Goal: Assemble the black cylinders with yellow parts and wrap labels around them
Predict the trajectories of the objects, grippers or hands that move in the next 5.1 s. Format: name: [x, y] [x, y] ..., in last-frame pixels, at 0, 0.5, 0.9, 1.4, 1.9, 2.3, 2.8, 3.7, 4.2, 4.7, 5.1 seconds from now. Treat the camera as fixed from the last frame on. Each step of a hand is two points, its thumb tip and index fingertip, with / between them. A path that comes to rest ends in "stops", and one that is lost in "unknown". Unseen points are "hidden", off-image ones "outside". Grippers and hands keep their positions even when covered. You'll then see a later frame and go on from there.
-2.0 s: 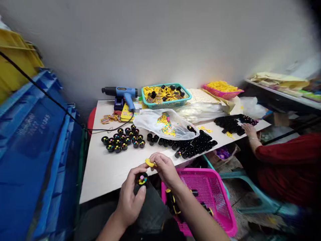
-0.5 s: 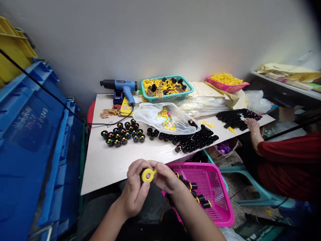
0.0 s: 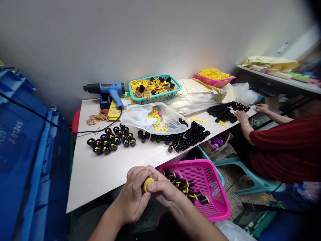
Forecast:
black cylinder with beads: [171, 148] [171, 148] [168, 150] [143, 162] [134, 172] [133, 177] [136, 177] hidden hidden hidden hidden
yellow flip cap: hidden hidden hidden [159, 131] [132, 172] [131, 181] [135, 179] hidden hidden hidden hidden
black cylinder with beads: [98, 150] [98, 150] [98, 150] [98, 150] [98, 150] [98, 150] [98, 150] [98, 150] [98, 150] [98, 150] [88, 153]
left hand: [146, 189]/[149, 172] [170, 154]/[168, 145] [171, 151]/[171, 147] [144, 165]/[145, 156] [132, 179]/[134, 164] [130, 185]/[127, 165] [131, 186]/[123, 166] [94, 156]/[86, 153] [103, 153]/[93, 153] [102, 151]/[93, 148] [93, 154]/[85, 153]
right hand: [146, 186]/[145, 175] [193, 162]/[189, 155] [159, 126]/[160, 124] [158, 129]/[157, 129] [133, 170]/[139, 168] [131, 177]/[127, 175] [145, 179]/[132, 172] [163, 150]/[160, 150] [161, 134]/[159, 134] [159, 131]/[155, 129] [161, 129]/[159, 127]

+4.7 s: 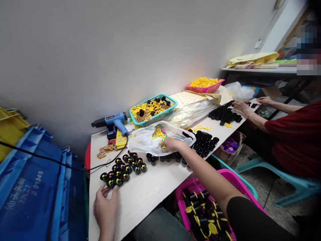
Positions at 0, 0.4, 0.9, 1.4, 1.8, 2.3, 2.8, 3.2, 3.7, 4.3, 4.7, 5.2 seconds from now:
black cylinder with beads: [111, 183] [103, 191] [137, 208] [139, 221] [140, 221] [142, 230] [144, 220] [188, 192] hidden hidden hidden hidden
yellow flip cap: hidden hidden [140, 187] [140, 224] [141, 222] [144, 234] [146, 222] [192, 199] hidden hidden hidden hidden
black cylinder with beads: [119, 181] [119, 181] [119, 181] [119, 181] [119, 181] [119, 181] [119, 181] [119, 181] [116, 183] [137, 201] [137, 215] [142, 226]
yellow flip cap: hidden hidden hidden hidden hidden hidden hidden hidden hidden [151, 171] [139, 214] [144, 230]
left hand: [115, 186]/[106, 184] [108, 191]/[100, 192] [130, 218]/[131, 205] [138, 230]/[141, 212] [142, 230]/[140, 212] [145, 239]/[135, 219] [147, 231]/[136, 208] [131, 198]/[126, 189] [119, 183]/[113, 183] [131, 209]/[136, 193] [137, 224]/[140, 203] [147, 232]/[136, 210]
right hand: [167, 151]/[162, 149] [168, 148]/[166, 146] [143, 185]/[145, 183] [145, 224]/[142, 221] [144, 225]/[143, 221] [143, 228]/[137, 227] [146, 225]/[137, 219] [188, 205]/[181, 192] [158, 133]/[158, 134] [150, 165]/[148, 163] [139, 209]/[142, 190] [141, 225]/[134, 227]

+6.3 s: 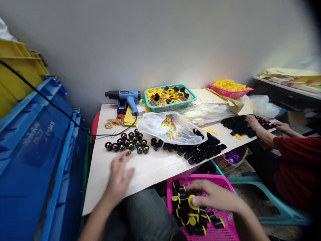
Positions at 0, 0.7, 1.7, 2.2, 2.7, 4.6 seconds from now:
black cylinder with beads: [108, 146] [99, 152] [137, 196] [142, 203] [139, 201] hidden
yellow flip cap: hidden [171, 116] [142, 196] [147, 205] [143, 204] hidden
left hand: [129, 169]/[131, 156] [104, 153]/[100, 149] [139, 204]/[138, 181] [144, 210]/[142, 187] [138, 209]/[136, 184] unknown
right hand: [192, 203]/[183, 189] [172, 116]/[171, 118] [146, 187]/[138, 174] [146, 210]/[136, 198] [151, 197]/[138, 195] [164, 90]/[166, 89]

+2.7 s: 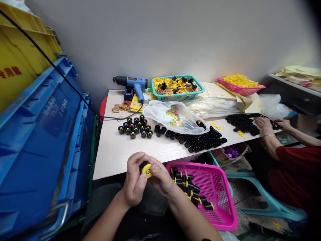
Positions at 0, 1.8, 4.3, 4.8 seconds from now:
right hand: [154, 166]/[143, 165] [172, 80]/[174, 78] unknown

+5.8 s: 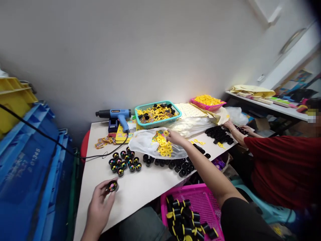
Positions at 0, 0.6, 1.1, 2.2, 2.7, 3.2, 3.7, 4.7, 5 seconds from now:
black cylinder with beads: [112, 186] [129, 224] outside outside hidden hidden hidden hidden hidden
yellow flip cap: [166, 134] [135, 222] outside outside hidden hidden hidden hidden hidden
black cylinder with beads: [120, 172] [120, 172] [120, 172] [120, 172] [120, 172] [118, 177] [114, 201] stops
yellow flip cap: hidden hidden hidden hidden hidden hidden [166, 142] [162, 194] [159, 197]
left hand: [113, 189]/[110, 183] [126, 233]/[132, 213] outside/[125, 225] outside/[153, 221] [122, 178]/[116, 173] [121, 180]/[116, 177] [117, 206]/[114, 199] [114, 169]/[116, 166] [115, 170]/[111, 166]
right hand: [165, 137]/[163, 135] [138, 222]/[136, 197] [136, 237]/[128, 222] outside/[144, 234] [179, 175]/[176, 169] [167, 140]/[165, 140] [164, 141]/[163, 142] [164, 191]/[159, 184] [159, 196]/[156, 191]

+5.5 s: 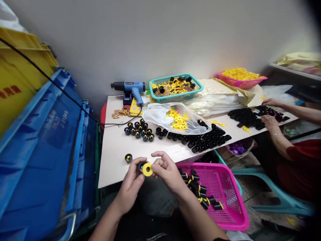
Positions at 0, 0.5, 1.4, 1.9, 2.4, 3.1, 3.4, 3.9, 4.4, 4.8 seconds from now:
black cylinder with beads: [128, 158] [128, 158] [128, 158] [128, 158] [128, 158] [126, 161] [144, 168] [145, 173] [147, 183] [146, 179]
black cylinder with beads: [142, 167] [143, 180] [143, 184] [153, 195] [194, 174] hidden hidden hidden hidden hidden
yellow flip cap: [147, 169] [144, 182] [144, 188] [156, 200] [199, 179] hidden hidden hidden hidden hidden
yellow flip cap: hidden hidden hidden hidden hidden hidden [169, 145] [147, 175] [150, 185] [149, 181]
left hand: [140, 171]/[144, 160] [141, 185]/[147, 171] [141, 192]/[141, 170] [152, 206]/[151, 192] unknown
right hand: [152, 166]/[153, 158] [149, 178]/[149, 167] [147, 193]/[145, 187] [165, 212]/[145, 183] [194, 181]/[186, 168] [178, 122]/[176, 122] [170, 138]/[164, 134] [149, 173]/[152, 162] [153, 177]/[143, 178] [162, 178]/[147, 179]

